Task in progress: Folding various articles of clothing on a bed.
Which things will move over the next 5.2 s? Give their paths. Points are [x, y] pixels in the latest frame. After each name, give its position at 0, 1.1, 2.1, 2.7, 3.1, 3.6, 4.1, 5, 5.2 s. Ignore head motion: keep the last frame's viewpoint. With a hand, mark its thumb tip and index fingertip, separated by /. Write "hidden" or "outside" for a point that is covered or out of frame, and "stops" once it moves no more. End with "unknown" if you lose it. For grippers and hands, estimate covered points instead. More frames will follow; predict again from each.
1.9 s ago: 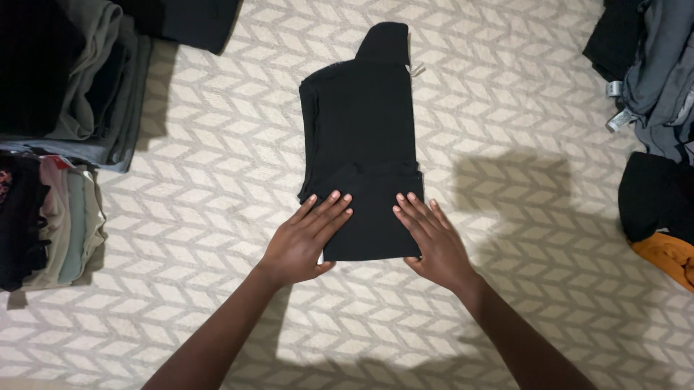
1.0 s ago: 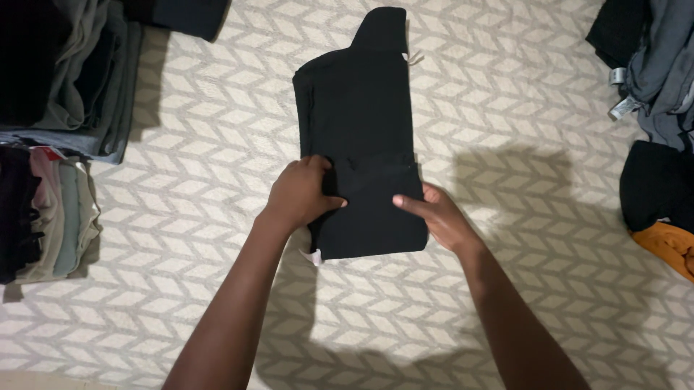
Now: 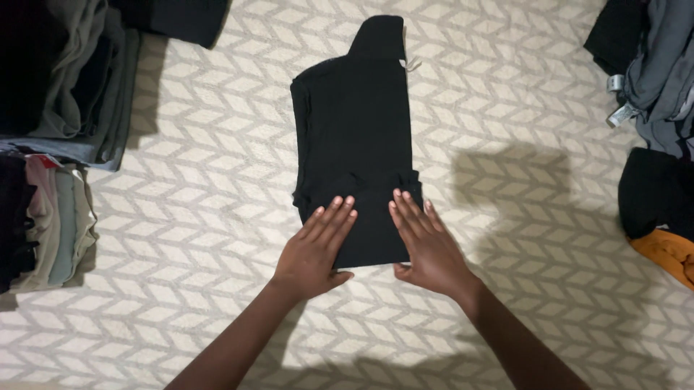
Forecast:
black top: [356, 160] [362, 216] [360, 230] [351, 223] [391, 252] [375, 212] [382, 213] [367, 210] [370, 207]
left hand: [356, 274]/[358, 208] [331, 175]/[322, 179] [339, 230]/[332, 219] [402, 267]/[387, 229] [378, 229]/[354, 206] [344, 213]/[330, 190] [331, 224]/[315, 203] [311, 209]/[304, 206] [362, 214]/[330, 209]
right hand: [381, 267]/[386, 201] [410, 184]/[411, 182] [397, 232]/[399, 203] [397, 234]/[368, 215] [414, 232]/[393, 224] [425, 194]/[407, 203] [448, 194]/[441, 188] [363, 232]/[373, 225] [361, 240]/[369, 230]

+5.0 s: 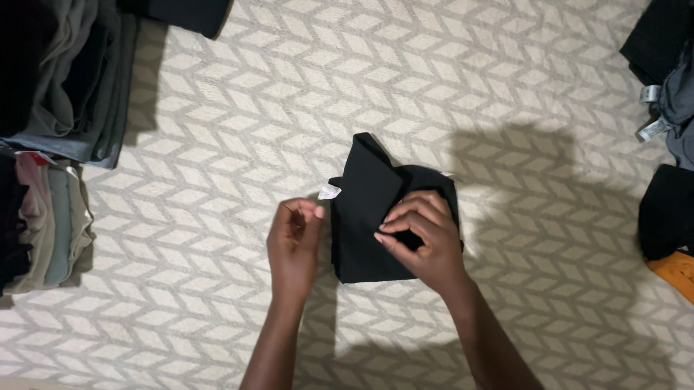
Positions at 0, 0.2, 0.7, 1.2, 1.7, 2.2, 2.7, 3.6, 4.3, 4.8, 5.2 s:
black top: [382, 214] [385, 211] [389, 218] [385, 223] [398, 219] [398, 225] [400, 232] [402, 232] [401, 226] [389, 219] [386, 220]
left hand: [323, 210]/[315, 206] [377, 218]/[343, 211] [364, 232]/[332, 200] [360, 252]/[330, 212] [369, 245]/[357, 220] [379, 188]/[375, 180] [379, 205]/[373, 201] [378, 201]/[366, 193] [379, 177]/[364, 173] [354, 176]/[343, 172] [359, 192]/[353, 172]
right hand: [377, 237]/[388, 231] [374, 245]/[383, 236] [406, 173]/[403, 152] [390, 223]/[376, 211] [378, 286]/[382, 241] [391, 243]/[393, 228] [410, 197]/[410, 195] [438, 181]/[427, 188] [435, 196]/[442, 198] [435, 190]/[434, 197] [384, 160]/[391, 125]

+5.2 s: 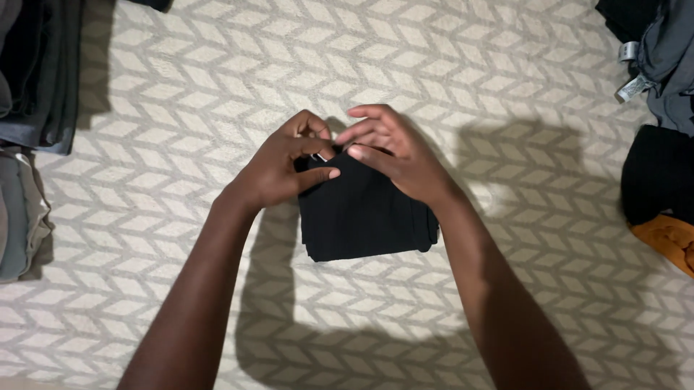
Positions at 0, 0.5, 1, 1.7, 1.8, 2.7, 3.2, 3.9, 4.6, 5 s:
black top: [367, 204] [371, 199] [374, 193] [364, 205] [368, 206] [363, 209] [311, 241] [50, 296] [74, 271] [64, 274]
left hand: [338, 177]/[332, 157] [342, 168]/[331, 159] [343, 160]/[325, 145] [351, 197]/[352, 159] [351, 198]/[351, 160] [322, 208]/[293, 195] [257, 260]/[251, 231] [34, 347]/[36, 326] [16, 304]/[41, 301] [1, 310]/[22, 308]
right hand: [359, 142]/[365, 108] [359, 173]/[359, 152] [402, 172]/[412, 167] [374, 201]/[379, 164] [377, 200]/[384, 164] [410, 194]/[407, 190] [344, 215]/[348, 194] [20, 257]/[44, 236] [44, 213]/[83, 203] [38, 210]/[81, 202]

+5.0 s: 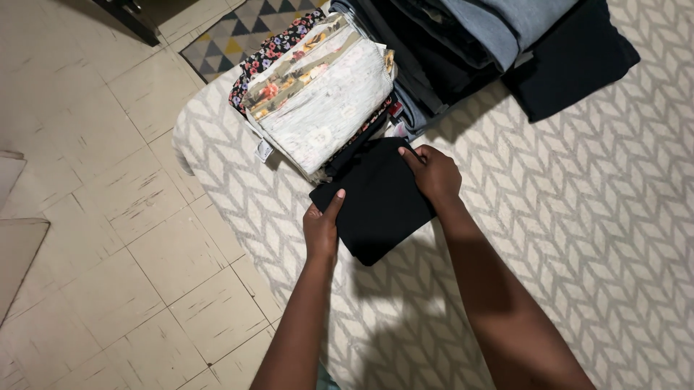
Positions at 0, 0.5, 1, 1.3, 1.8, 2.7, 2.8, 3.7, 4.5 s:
black top: [375, 199] [373, 198] [372, 205] [367, 206] [364, 198] [340, 90] [339, 87] [352, 88] [401, 97]
folded white garment with floral trim: [321, 97] [321, 97] [320, 98] [323, 98] [459, 178] [478, 190] [470, 192] [386, 191] [401, 185]
left hand: [341, 191]/[339, 197] [337, 193]/[336, 196] [338, 196]/[339, 194] [347, 202]/[344, 194] [355, 213]/[354, 197] [271, 90]/[294, 85] [266, 91]/[287, 88] [354, 115]/[357, 80] [355, 118]/[360, 80]
right hand: [401, 150]/[414, 165] [398, 150]/[411, 161] [366, 93]/[363, 106] [348, 103]/[374, 91] [517, 197]/[491, 154] [539, 211]/[509, 166] [530, 209]/[499, 167] [420, 195]/[406, 176] [351, 192]/[374, 165]

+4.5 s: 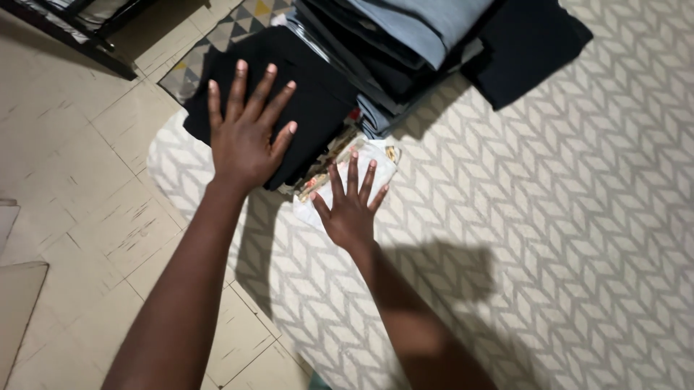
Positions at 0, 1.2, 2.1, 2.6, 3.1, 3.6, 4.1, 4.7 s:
black top: [276, 103] hidden hidden hidden hidden [236, 65] stops
folded white garment with floral trim: [349, 182] hidden hidden hidden hidden [315, 158] stops
left hand: [295, 123]/[292, 84] [602, 340]/[612, 314] [598, 343]/[607, 314] [597, 340]/[604, 310] [580, 351]/[594, 317] [537, 367]/[524, 340] outside unknown
right hand: [315, 195]/[335, 164] [633, 381]/[657, 379] outside outside outside outside outside outside

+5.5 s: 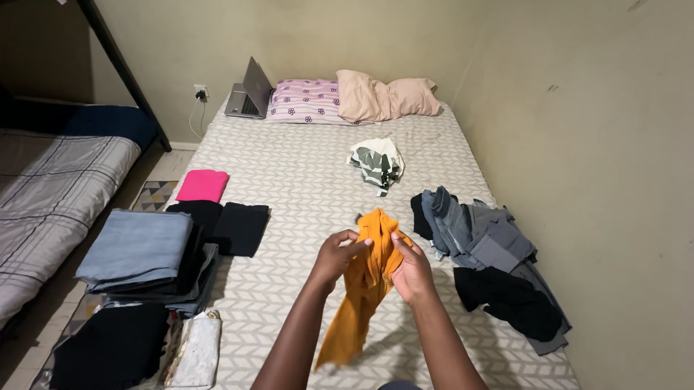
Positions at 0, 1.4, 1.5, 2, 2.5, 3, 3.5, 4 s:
orange top: [367, 271] [364, 253] [370, 254] [391, 237] [390, 239] [389, 240] [375, 241] [360, 185]
left hand: [367, 240]/[363, 245] [342, 208]/[348, 188] [342, 217]/[342, 189] [347, 237]/[339, 217] [356, 224]/[354, 212] [346, 208]/[342, 210] [333, 211]/[333, 201] [325, 152]/[324, 145]
right hand: [397, 236]/[383, 226] [405, 218]/[392, 206] [399, 205]/[389, 196] [429, 192]/[417, 181] [425, 194]/[414, 185] [433, 205]/[423, 196] [418, 204]/[414, 195] [403, 144]/[406, 139]

